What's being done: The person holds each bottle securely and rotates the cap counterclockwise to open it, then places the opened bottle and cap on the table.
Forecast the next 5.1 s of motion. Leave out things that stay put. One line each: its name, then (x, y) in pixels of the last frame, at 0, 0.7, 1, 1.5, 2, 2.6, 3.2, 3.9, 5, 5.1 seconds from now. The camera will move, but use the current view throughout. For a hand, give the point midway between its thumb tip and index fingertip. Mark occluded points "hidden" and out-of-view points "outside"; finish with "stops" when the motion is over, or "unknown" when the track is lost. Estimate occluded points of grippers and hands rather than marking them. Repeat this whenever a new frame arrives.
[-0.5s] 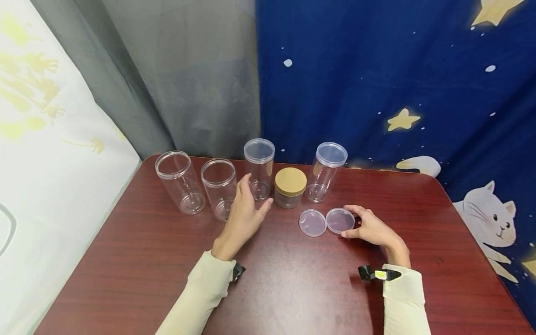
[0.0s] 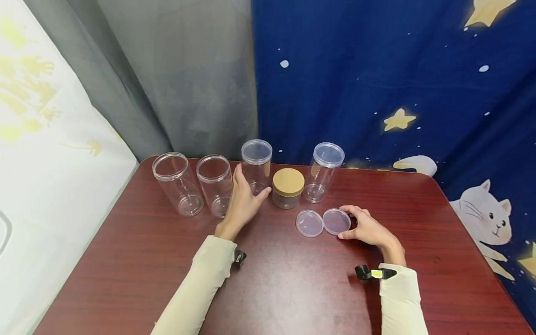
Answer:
tall clear plastic jar: (257, 173) (257, 172) (259, 174) (261, 179) (271, 191) (285, 214) (287, 217) (288, 220) (282, 229) (282, 230)
clear plastic lid: (256, 151) (256, 151) (259, 152) (264, 156) (277, 169) (298, 195) (306, 201) (309, 207) (308, 215) (308, 217)
left hand: (249, 175) (249, 169) (251, 171) (253, 177) (264, 190) (284, 213) (288, 216) (288, 220) (285, 229) (286, 232)
right hand: (335, 224) (333, 227) (333, 226) (334, 223) (335, 212) (316, 206) (306, 200) (299, 203) (296, 214) (295, 217)

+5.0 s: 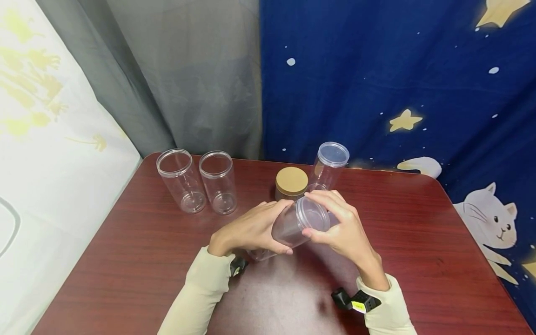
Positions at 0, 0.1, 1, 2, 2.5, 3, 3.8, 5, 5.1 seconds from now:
tall clear plastic jar: (286, 229) (287, 230) (286, 227) (286, 217) stops
left hand: (289, 229) (289, 232) (288, 228) (286, 216) stops

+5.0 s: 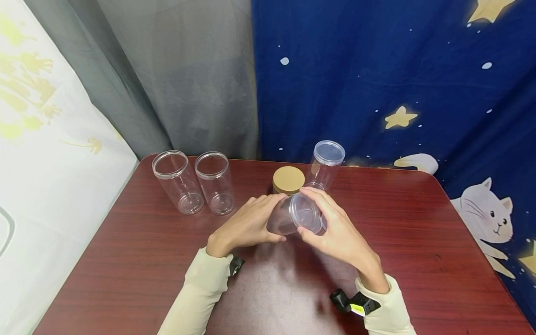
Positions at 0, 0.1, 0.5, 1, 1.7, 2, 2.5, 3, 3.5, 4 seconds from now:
right hand: (295, 211) (295, 211) (294, 209) (300, 201) (294, 207) (294, 210) (294, 213) (295, 217) (295, 220) (295, 223)

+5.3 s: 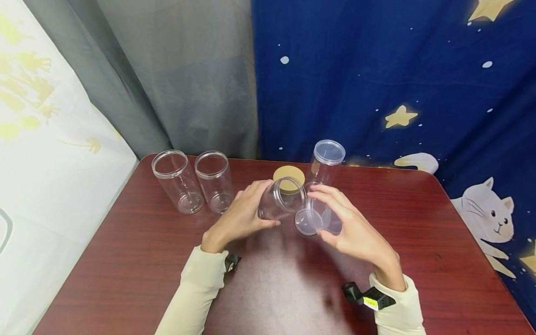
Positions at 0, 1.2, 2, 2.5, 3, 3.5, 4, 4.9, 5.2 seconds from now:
tall clear plastic jar: (278, 201) (263, 184) (251, 179) (248, 179) stops
clear plastic lid: (316, 211) (333, 203) (340, 199) (346, 198) (349, 197) (354, 197) stops
left hand: (272, 204) (256, 184) (242, 179) (239, 179) (238, 178) (238, 179) (238, 179) (255, 177) (272, 184)
right hand: (309, 214) (325, 205) (333, 200) (340, 199) (344, 199) (351, 198) stops

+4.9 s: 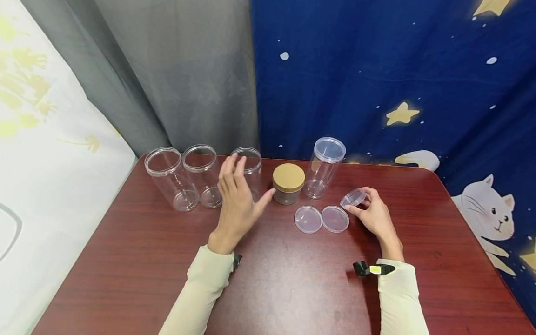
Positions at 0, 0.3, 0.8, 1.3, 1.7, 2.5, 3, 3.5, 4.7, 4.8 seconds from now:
clear plastic lid: (353, 198) (353, 199) (354, 202) (354, 203) (355, 204) (354, 206) (353, 205) (354, 206) (360, 208) (360, 208)
short jar with gold lid: (288, 182) (288, 182) (288, 182) (288, 182) (288, 182) (288, 183) (288, 183) (291, 185) (300, 189) (301, 189)
left hand: (255, 175) (272, 183) (275, 187) (276, 184) (276, 184) (277, 185) (278, 185) (283, 188) (291, 191) (291, 191)
right hand: (352, 198) (352, 198) (352, 200) (351, 204) (353, 206) (353, 209) (352, 209) (353, 210) (346, 190) (342, 188)

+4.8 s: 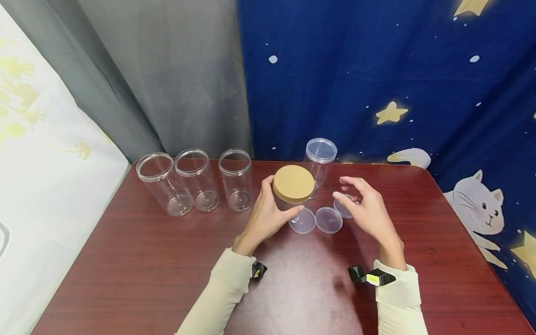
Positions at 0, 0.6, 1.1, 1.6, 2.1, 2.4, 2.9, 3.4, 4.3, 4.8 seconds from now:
short jar with gold lid: (293, 190) (304, 197) (304, 200) (305, 202) (305, 205) stops
left hand: (284, 192) (297, 200) (298, 203) (300, 206) (298, 208) stops
right hand: (334, 188) (311, 190) (298, 196) (296, 198) (293, 203) (293, 205) (294, 206) (299, 199) (296, 202) (295, 204)

